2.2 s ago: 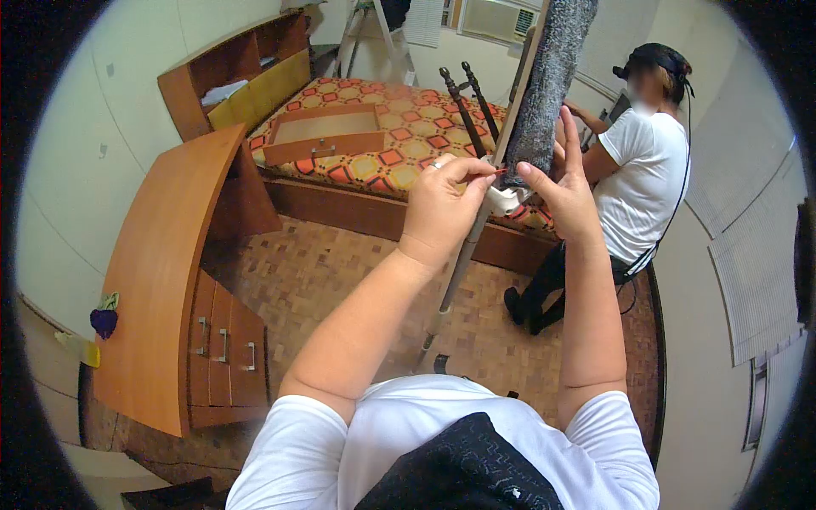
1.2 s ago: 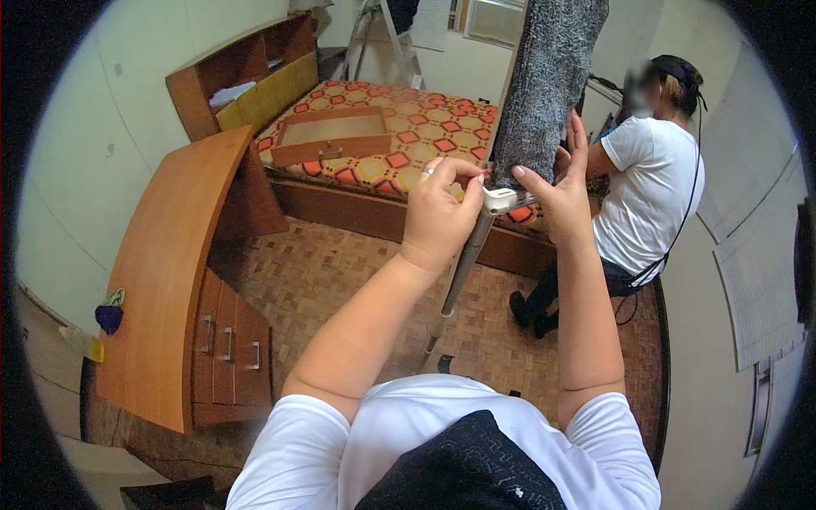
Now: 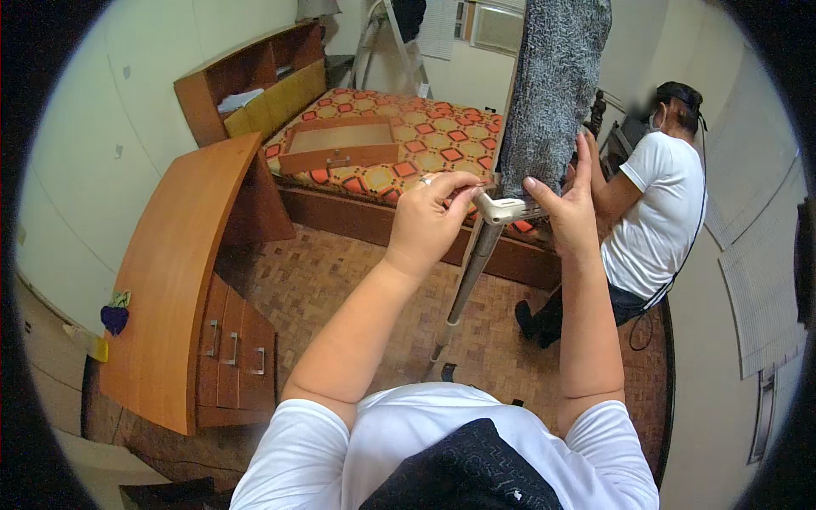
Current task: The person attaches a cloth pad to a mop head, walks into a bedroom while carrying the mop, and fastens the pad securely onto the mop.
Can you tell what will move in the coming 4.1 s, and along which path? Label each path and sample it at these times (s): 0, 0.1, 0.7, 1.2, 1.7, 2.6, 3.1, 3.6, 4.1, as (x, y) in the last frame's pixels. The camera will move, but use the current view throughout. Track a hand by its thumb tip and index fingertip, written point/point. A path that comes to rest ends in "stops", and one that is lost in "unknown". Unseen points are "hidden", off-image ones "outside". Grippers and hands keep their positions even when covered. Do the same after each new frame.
flat mop with gray cloth pad: (543, 112) (544, 113) (549, 123) (556, 126) (561, 127) (582, 120) (578, 118) (564, 119) (561, 125)
left hand: (472, 191)/(473, 183) (473, 192)/(474, 185) (485, 202)/(480, 185) (506, 213)/(498, 191) (503, 206)/(494, 188) (522, 208)/(512, 185) (521, 208)/(507, 186) (505, 209)/(510, 170) (504, 215)/(504, 172)

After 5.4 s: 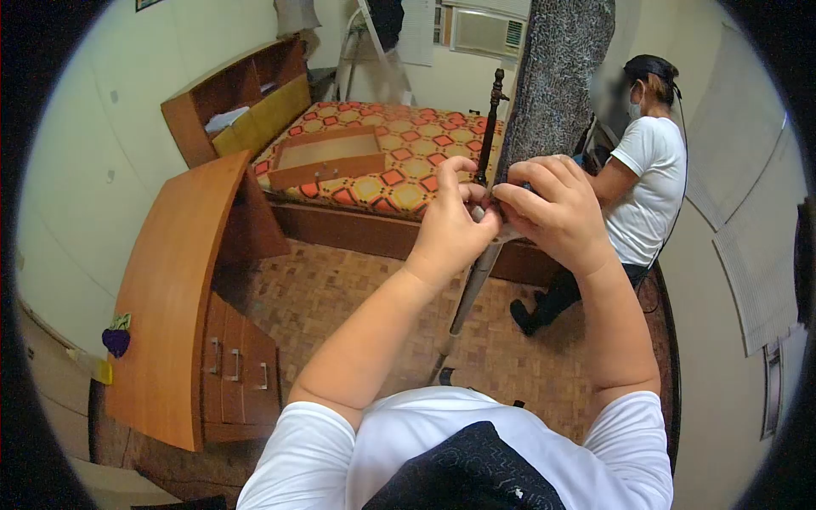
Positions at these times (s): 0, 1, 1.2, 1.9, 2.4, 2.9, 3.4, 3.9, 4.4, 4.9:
flat mop with gray cloth pad: (548, 112) (551, 98) (548, 94) (518, 112) (517, 116) (480, 101) (466, 103) (470, 100) (489, 86) (512, 99)
left hand: (492, 210)/(470, 167) (504, 211)/(493, 183) (498, 211)/(486, 182) (488, 212)/(480, 182) (483, 214)/(475, 179) (461, 174)/(450, 159) (463, 176)/(447, 149) (460, 187)/(448, 158) (477, 187)/(462, 158) (512, 180)/(505, 158)
right hand: (515, 210)/(511, 193) (527, 212)/(509, 192) (526, 207)/(511, 166) (484, 201)/(535, 108) (490, 205)/(528, 110) unknown

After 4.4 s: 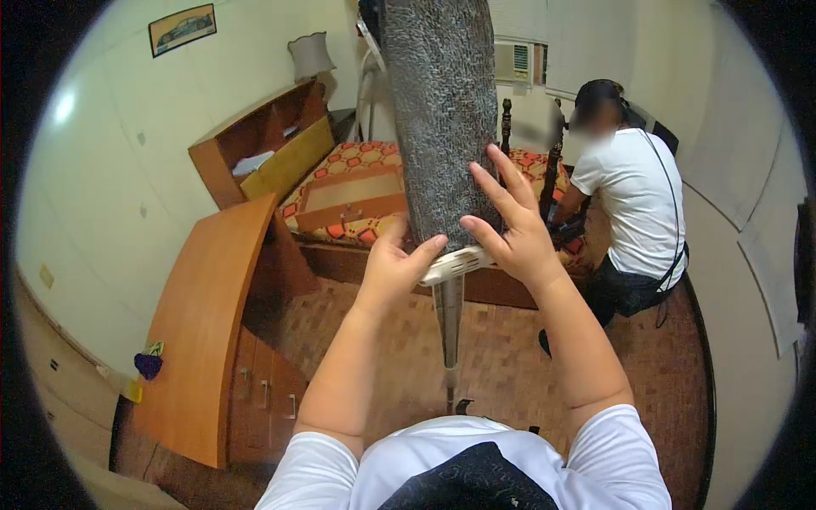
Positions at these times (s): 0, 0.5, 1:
flat mop with gray cloth pad: (446, 140) (495, 138) (466, 140)
left hand: (445, 236)/(434, 209) (482, 224)/(476, 203) (423, 85)/(431, 74)
right hand: (479, 218)/(495, 165) (462, 347)/(471, 330) (444, 333)/(452, 321)

